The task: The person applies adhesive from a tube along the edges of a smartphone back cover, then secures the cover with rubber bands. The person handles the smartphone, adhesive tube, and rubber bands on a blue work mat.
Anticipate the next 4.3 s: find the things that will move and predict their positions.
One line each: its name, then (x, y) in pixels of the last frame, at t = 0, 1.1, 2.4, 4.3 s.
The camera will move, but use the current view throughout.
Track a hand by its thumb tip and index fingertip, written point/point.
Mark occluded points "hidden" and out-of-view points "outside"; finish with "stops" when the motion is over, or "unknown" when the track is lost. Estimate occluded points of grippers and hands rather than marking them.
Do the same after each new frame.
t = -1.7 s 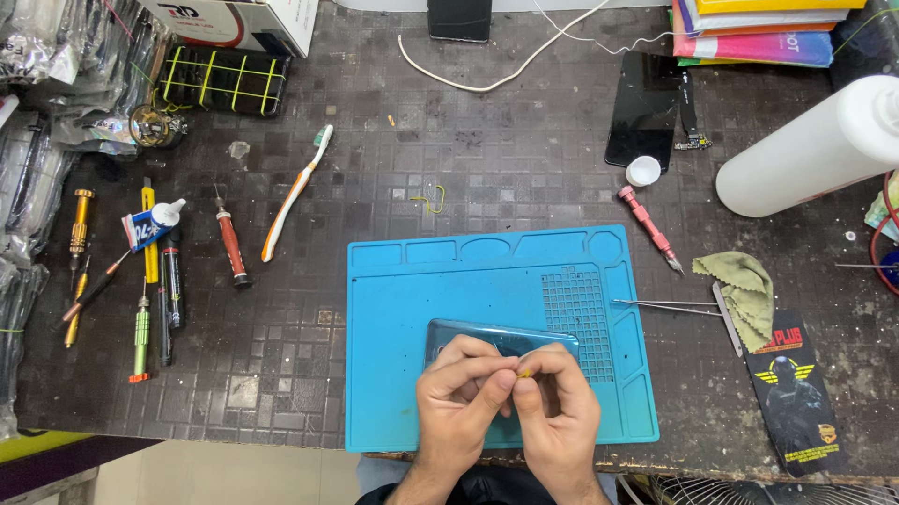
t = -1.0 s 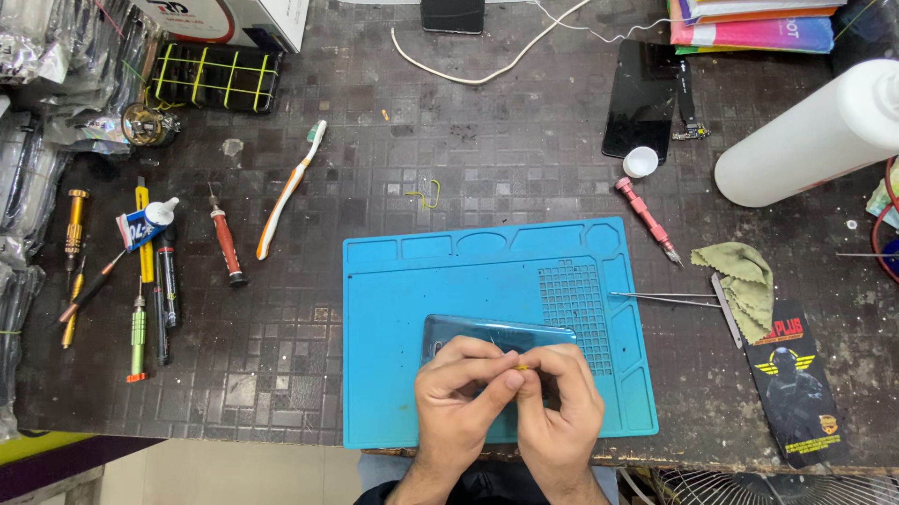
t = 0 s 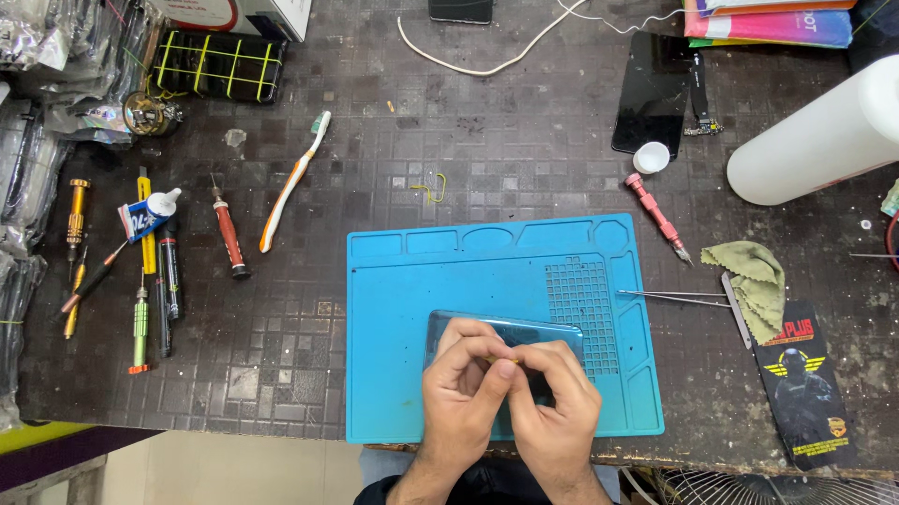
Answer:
yellow rubber band: (511, 361) (512, 357) (537, 337) hidden
left hand: (511, 364)/(511, 356) (505, 351)/(510, 357) (507, 357)/(509, 354) (542, 379)/(537, 385)
right hand: (509, 363)/(514, 354) (517, 358)/(519, 348) (551, 346)/(559, 345) unknown

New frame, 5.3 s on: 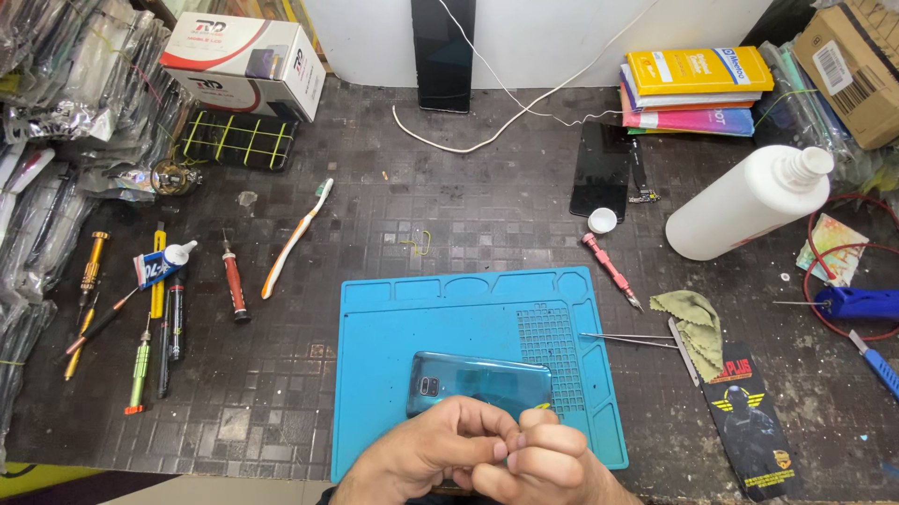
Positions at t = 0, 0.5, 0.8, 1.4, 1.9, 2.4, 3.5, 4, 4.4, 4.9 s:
yellow rubber band: (542, 408) (518, 420) (518, 421) (507, 448) (504, 438) (518, 436) (506, 426) (507, 438) (509, 448) (514, 457)
left hand: (508, 449)/(515, 454) (500, 435)/(503, 432) (505, 426)/(502, 424) (484, 446)/(476, 436) (503, 419)/(471, 437) (502, 430)/(494, 430) (482, 409)/(483, 409) (528, 445)/(523, 436) (520, 452)/(516, 435) (529, 462)/(529, 441)
right hand: (498, 440)/(492, 478) (498, 441)/(505, 466) (510, 437)/(512, 457) (514, 455)/(491, 471) (518, 435)/(523, 439) (535, 427)/(532, 431) (505, 430)/(513, 430) (532, 438)/(532, 435) (517, 460)/(525, 457) (530, 464)/(545, 390)

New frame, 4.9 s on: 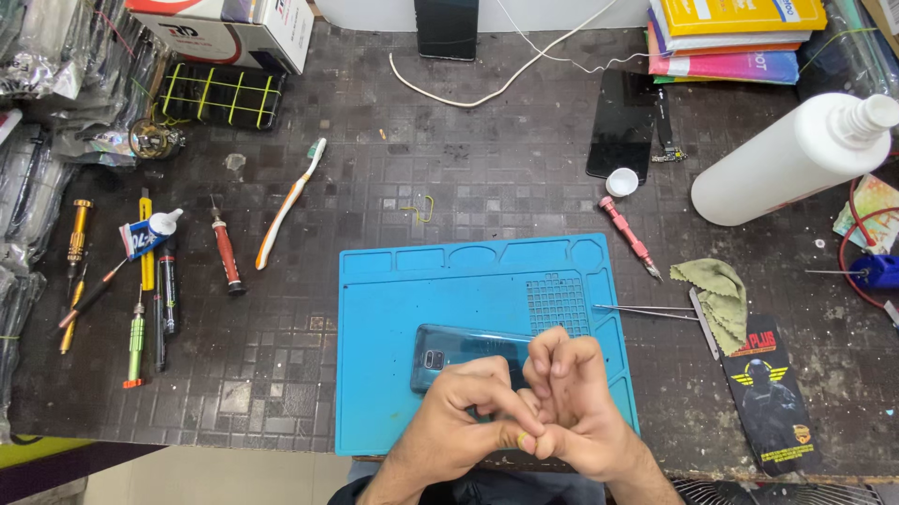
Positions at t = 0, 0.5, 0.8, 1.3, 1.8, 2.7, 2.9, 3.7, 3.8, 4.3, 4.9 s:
yellow rubber band: (521, 439) hidden hidden hidden hidden (499, 385) (496, 373) (495, 367) (498, 365) (508, 373) (529, 371)
left hand: (537, 445)/(537, 423) (537, 437)/(524, 429) (523, 413)/(515, 413) (511, 395)/(503, 398) (484, 371)/(498, 377) (492, 377)/(505, 388) (487, 364)/(503, 374) (490, 365)/(505, 378) (493, 366)/(507, 380) (504, 371)/(516, 385) (530, 384)/(545, 371)
right hand: (538, 448)/(556, 370) (526, 435)/(528, 352) (523, 415)/(525, 346) (516, 400)/(520, 360) (491, 398)/(497, 377) (509, 382)/(524, 374) (506, 376)/(513, 368) (503, 380)/(509, 363) (505, 380)/(512, 364) (514, 372)/(523, 368) (537, 367)/(533, 370)

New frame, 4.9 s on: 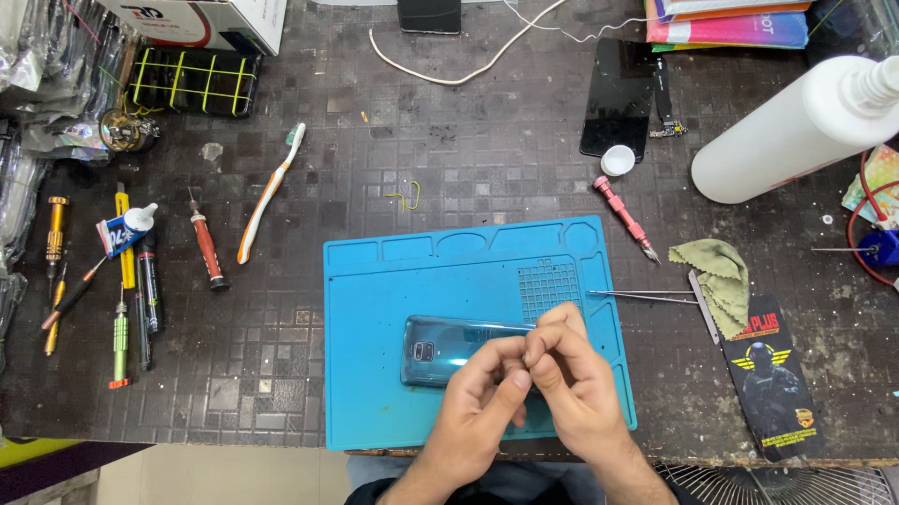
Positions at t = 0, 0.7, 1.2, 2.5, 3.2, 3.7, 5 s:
yellow rubber band: (523, 361) (546, 359) (558, 358) (528, 393) (511, 357) (512, 357) (573, 379)
left hand: (525, 374)/(541, 360) (511, 372)/(508, 403) (499, 380)/(497, 414) (508, 385)/(511, 418) (504, 372)/(516, 379) (511, 364)/(518, 350) (524, 409)/(511, 316)
right hand: (531, 357)/(528, 359) (593, 327)/(574, 336) (630, 314)/(608, 324) (487, 422)/(499, 419) (522, 376)/(518, 340) (513, 361)/(529, 362) (584, 364)/(564, 341)

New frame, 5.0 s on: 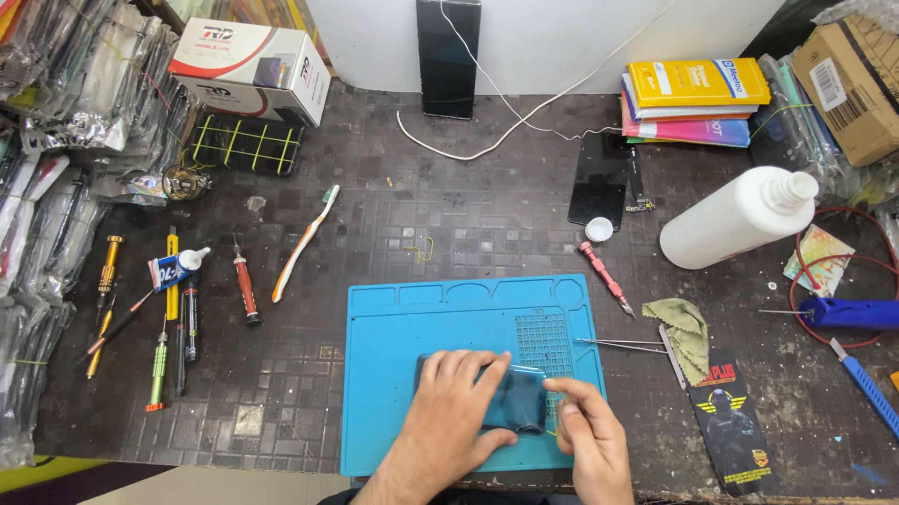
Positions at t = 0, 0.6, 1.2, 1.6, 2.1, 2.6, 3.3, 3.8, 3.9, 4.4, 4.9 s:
teal smartphone: (482, 394) (485, 391) (493, 371) (492, 385) (491, 387) (485, 387) (487, 416) (491, 403) (491, 394) (469, 377) (478, 386)
yellow rubber band: (559, 421) (561, 401) hidden hidden hidden hidden (539, 350) (521, 354) (494, 367) (451, 376) (474, 361)
left hand: (516, 443)/(506, 358) (527, 428)/(506, 368) (517, 362)/(494, 331) (446, 318)/(515, 323) (443, 318)/(508, 327) (481, 333)/(518, 330) (493, 365)/(532, 339) (504, 354)/(518, 356) (491, 344)/(515, 350) (442, 334)/(492, 328) (461, 334)/(477, 333)
right hand: (569, 407)/(551, 385) (562, 411)/(561, 387) (503, 411)/(512, 367) (513, 417)/(516, 371) (511, 419)/(518, 370) (508, 422)/(521, 367) (562, 353)/(529, 332) (532, 379)/(530, 379) (488, 413)/(499, 397) (461, 447)/(460, 409) (465, 427)/(479, 406)

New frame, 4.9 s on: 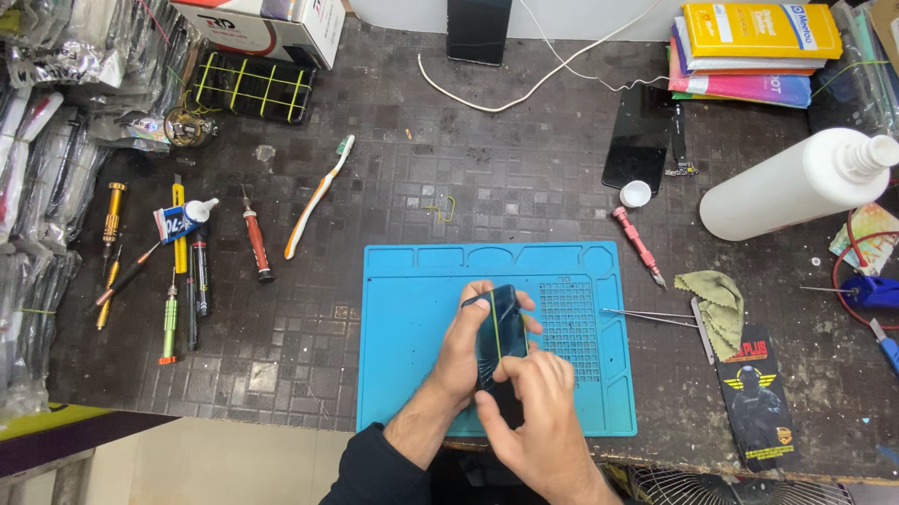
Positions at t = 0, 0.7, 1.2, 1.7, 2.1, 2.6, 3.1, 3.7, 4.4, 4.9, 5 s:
teal smartphone: (500, 353) (505, 366) (483, 341) (505, 373) (503, 383) (498, 385) (500, 373) (501, 365) (496, 351) (506, 401) (509, 399)
yellow rubber band: (497, 328) (521, 311) (525, 355) (551, 347) (556, 346) (552, 345) (548, 344) (556, 330) (549, 371) (558, 335) (559, 337)
left hand: (484, 300)/(500, 299) (472, 291)/(524, 286) (418, 277)/(464, 259) (485, 294)/(543, 307) (514, 315)/(553, 342) (508, 314)/(549, 326) (471, 286)/(525, 302) (474, 282)/(531, 296) (469, 289)/(523, 283) (520, 352)/(566, 355) (527, 353)/(556, 376)
right hand: (487, 395)/(502, 375) (539, 354)/(529, 328) (549, 396)/(548, 397) (558, 351)/(540, 309) (558, 334)/(532, 298) (547, 347)/(526, 317) (568, 380)/(544, 367) (534, 360)/(551, 323) (517, 404)/(538, 357) (568, 367)/(553, 333) (573, 360)/(557, 334)

